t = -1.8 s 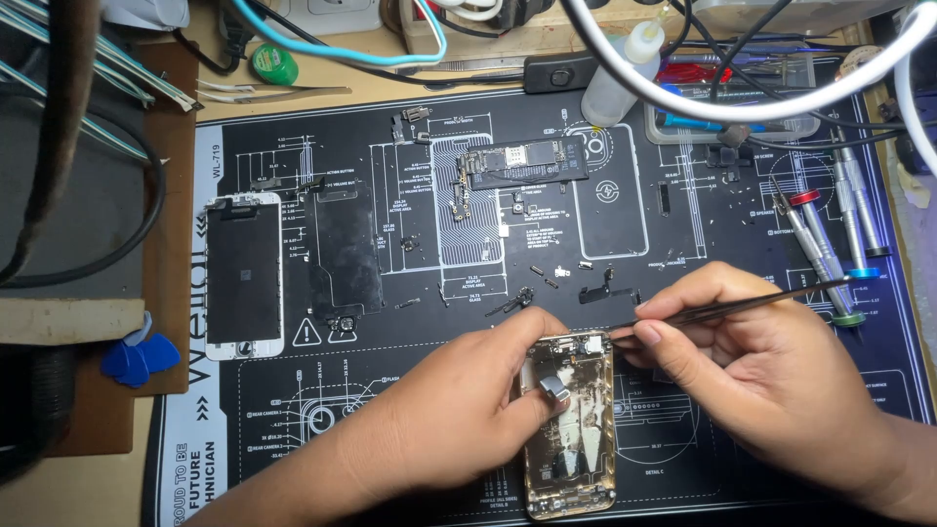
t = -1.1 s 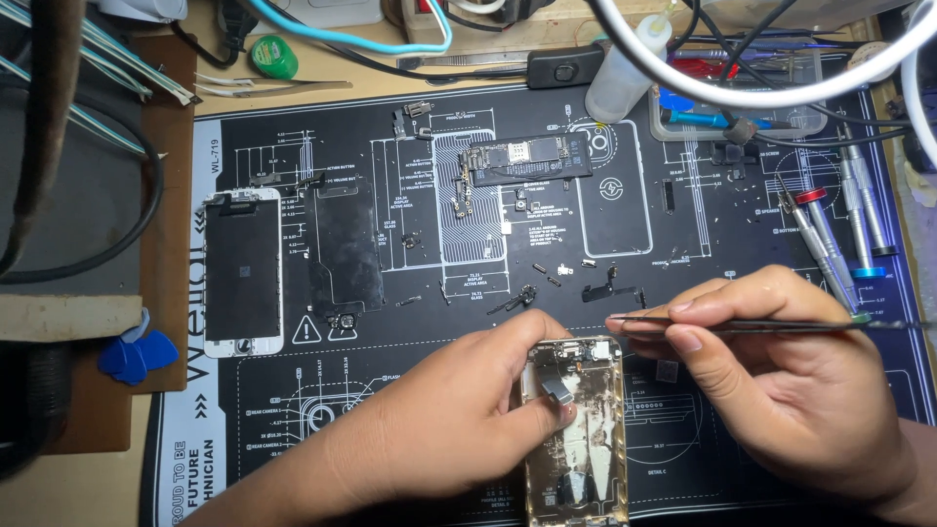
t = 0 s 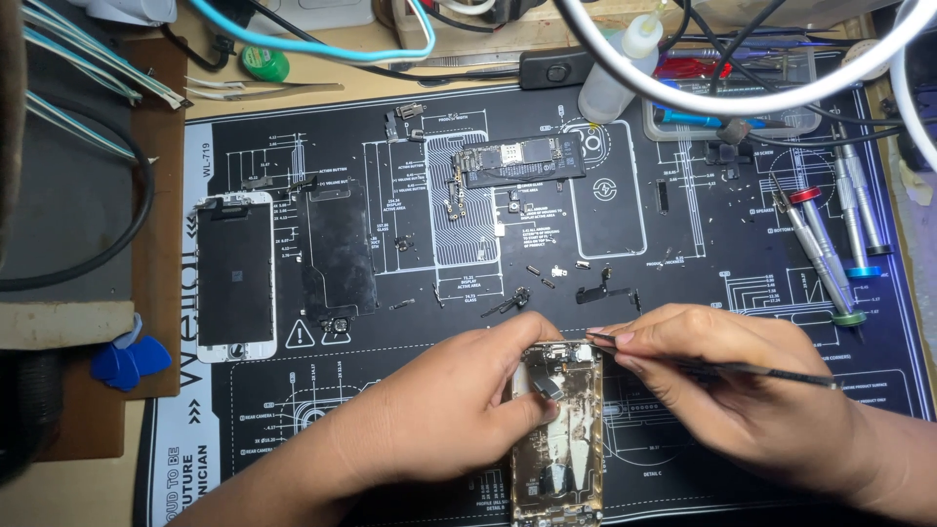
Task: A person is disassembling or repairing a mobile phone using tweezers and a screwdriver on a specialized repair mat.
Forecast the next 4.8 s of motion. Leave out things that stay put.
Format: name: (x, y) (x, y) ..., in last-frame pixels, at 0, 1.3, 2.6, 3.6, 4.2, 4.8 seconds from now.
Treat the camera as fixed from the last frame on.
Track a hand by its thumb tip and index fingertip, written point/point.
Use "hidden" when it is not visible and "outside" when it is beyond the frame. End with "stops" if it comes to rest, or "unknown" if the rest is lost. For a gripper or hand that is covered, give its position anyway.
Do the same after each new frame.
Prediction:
black tweezers: (717, 365) (713, 342) (747, 369) (697, 336) (692, 340) (713, 400)
left hand: (547, 404)/(556, 369) (546, 413)/(564, 375) (551, 417)/(561, 379) (554, 419)/(568, 380) stops
right hand: (636, 375)/(619, 347) (644, 368)/(632, 344) (655, 381)/(641, 353) (643, 361)/(624, 349) (642, 365)/(618, 362) (635, 404)/(619, 367)

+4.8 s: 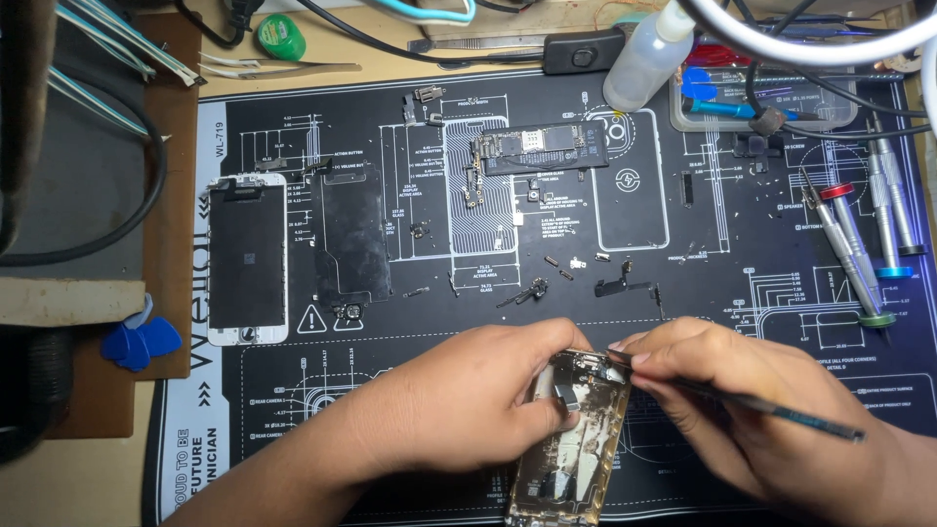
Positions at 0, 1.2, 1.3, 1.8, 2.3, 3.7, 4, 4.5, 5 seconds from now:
black tweezers: (735, 397) (741, 381) (735, 384) (701, 298) (707, 300) (719, 368) (714, 449) (700, 311) (690, 333)
left hand: (564, 413)/(584, 376) (562, 407)/(581, 382) (564, 405)/(587, 377) (569, 393)/(586, 373) (567, 389)/(588, 356) (551, 390)/(576, 361) stops
right hand: (652, 399)/(637, 361) (666, 390)/(648, 364) (659, 390)/(650, 364) (654, 336)/(638, 339) (655, 335)/(639, 341) (654, 382)/(641, 366) (670, 443)/(622, 382) (645, 350)/(633, 351) (654, 357)/(634, 368)

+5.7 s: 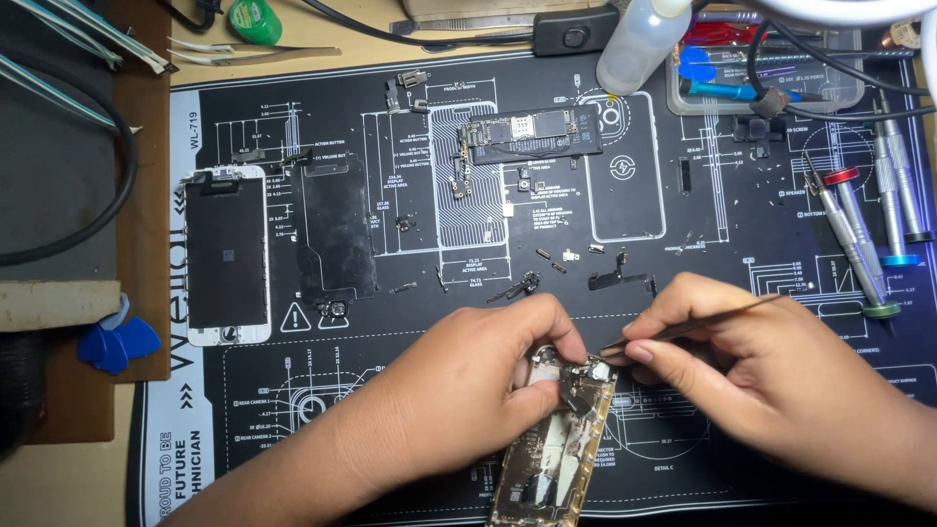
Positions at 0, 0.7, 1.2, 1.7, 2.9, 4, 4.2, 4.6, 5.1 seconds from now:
gold phone rear housing: (552, 442) (551, 440) (552, 441) (549, 444) (565, 462) (568, 455) (562, 454) (560, 463) (551, 452)
black tweezers: (691, 325) (717, 366) (700, 336) (688, 297) (714, 353) (758, 375) (720, 366) (677, 316) (711, 330)
left hand: (548, 392)/(573, 364) (554, 391)/(569, 363) (542, 389)/(571, 366) (543, 389)/(575, 371) (561, 411)/(599, 397) (560, 406)/(596, 390) (557, 403)/(597, 392) (572, 417)/(604, 403) (566, 405)/(591, 390)
right hand: (646, 357)/(629, 360) (638, 384)/(625, 355) (637, 363)/(623, 354) (636, 341)/(627, 340) (654, 387)/(647, 374) (662, 401)/(657, 377) (650, 398)/(645, 370) (639, 365)/(640, 357) (647, 374)/(641, 368)

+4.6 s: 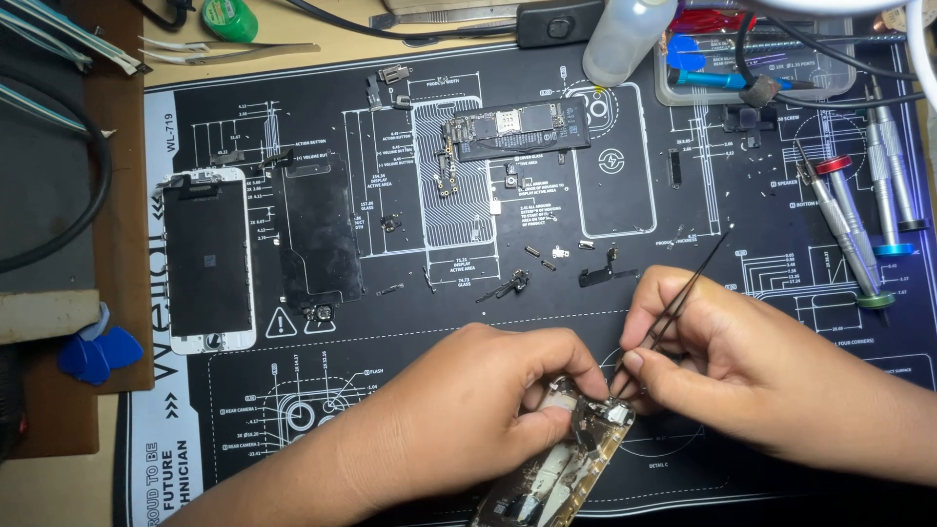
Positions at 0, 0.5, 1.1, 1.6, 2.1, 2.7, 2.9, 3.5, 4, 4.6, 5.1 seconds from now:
gold phone rear housing: (553, 465) (544, 454) (540, 445) stops
black tweezers: (671, 312) (705, 326) (721, 350) (725, 376) (725, 372) (714, 351) (692, 325) (717, 349) (716, 401) (694, 312) (699, 329)
left hand: (565, 418)/(598, 403) (559, 406)/(584, 390) (550, 397)/(575, 377) stops
right hand: (633, 363)/(634, 354) (641, 372)/(635, 366) (635, 383)/(631, 357) (640, 398)/(633, 371) (641, 394)/(635, 371) (630, 383)/(624, 363) (635, 361)/(625, 366) (639, 377)/(625, 367) (631, 409)/(637, 386) (630, 357)/(616, 365) (627, 371)/(611, 371)

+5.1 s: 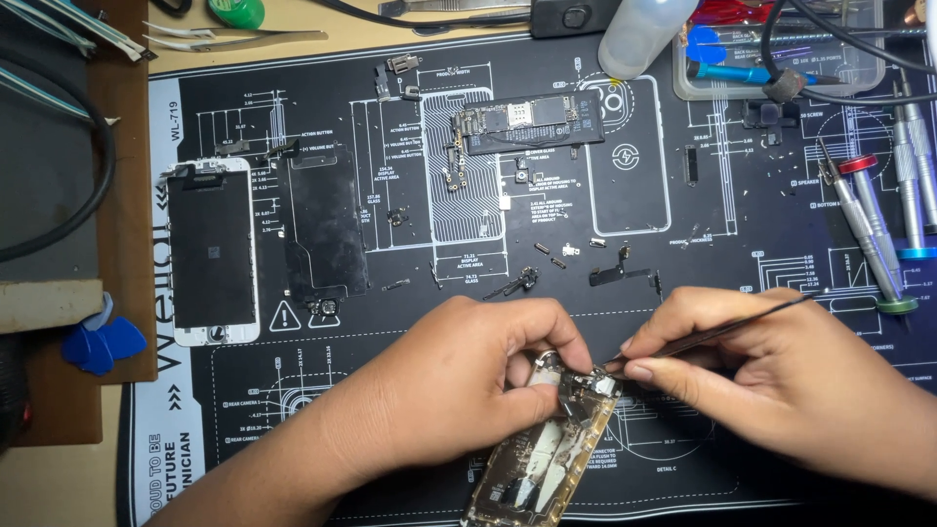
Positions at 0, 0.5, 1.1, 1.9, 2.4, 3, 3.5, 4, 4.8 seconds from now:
gold phone rear housing: (545, 446) (550, 442) (551, 443) (561, 443) (563, 453) (564, 446) (566, 444) (566, 446) (566, 466)
black tweezers: (713, 331) (736, 349) (758, 389) (769, 366) (774, 331) (786, 370) (778, 461) (778, 422) (733, 310)
left hand: (556, 398)/(579, 378) (569, 398)/(581, 375) (574, 397)/(586, 375) (567, 394)/(590, 365) (556, 405)/(595, 374) (563, 398)/(594, 365) (578, 395)/(591, 369) (581, 397)/(589, 372) (559, 414)/(606, 398)
right hand: (638, 373)/(621, 372) (660, 377)/(643, 368) (652, 408)/(636, 375) (673, 387)/(656, 365) (670, 382)/(657, 370) (685, 386)/(679, 366) (668, 424)/(644, 396) (669, 402)/(650, 388) (665, 372)/(656, 369)

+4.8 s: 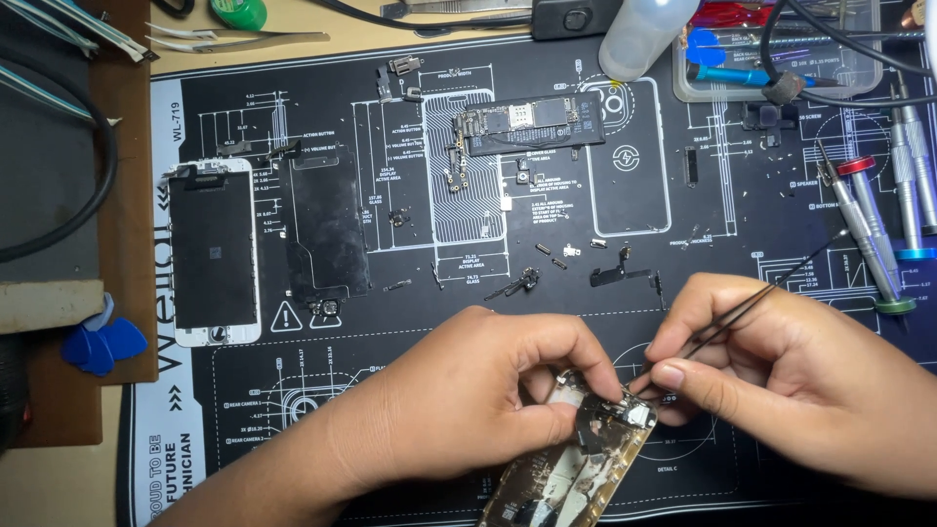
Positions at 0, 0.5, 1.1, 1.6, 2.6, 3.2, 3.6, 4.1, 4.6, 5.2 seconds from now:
gold phone rear housing: (570, 467) (561, 457) (562, 457) (551, 453) (543, 463) (543, 463) (527, 456) (513, 455) stops
black tweezers: (735, 312) (760, 396) (749, 375) (737, 343) (716, 325) (889, 349) (863, 230) (886, 216) (920, 222) (918, 274)
left hand: (562, 416)/(609, 399) (577, 406)/(609, 393) (571, 411)/(609, 395) (567, 407)/(610, 388) (553, 417)/(598, 407) (551, 409)/(592, 396) (545, 396)/(589, 386) (544, 393)/(586, 378) stops
right hand: (668, 373)/(659, 371) (668, 405)/(650, 394) (664, 403)/(646, 391) (657, 390)/(642, 397) (645, 388)/(640, 383) (835, 374)/(810, 334) (890, 306)/(885, 268) (896, 283)/(902, 247) (919, 300)/outside outside/(880, 236)

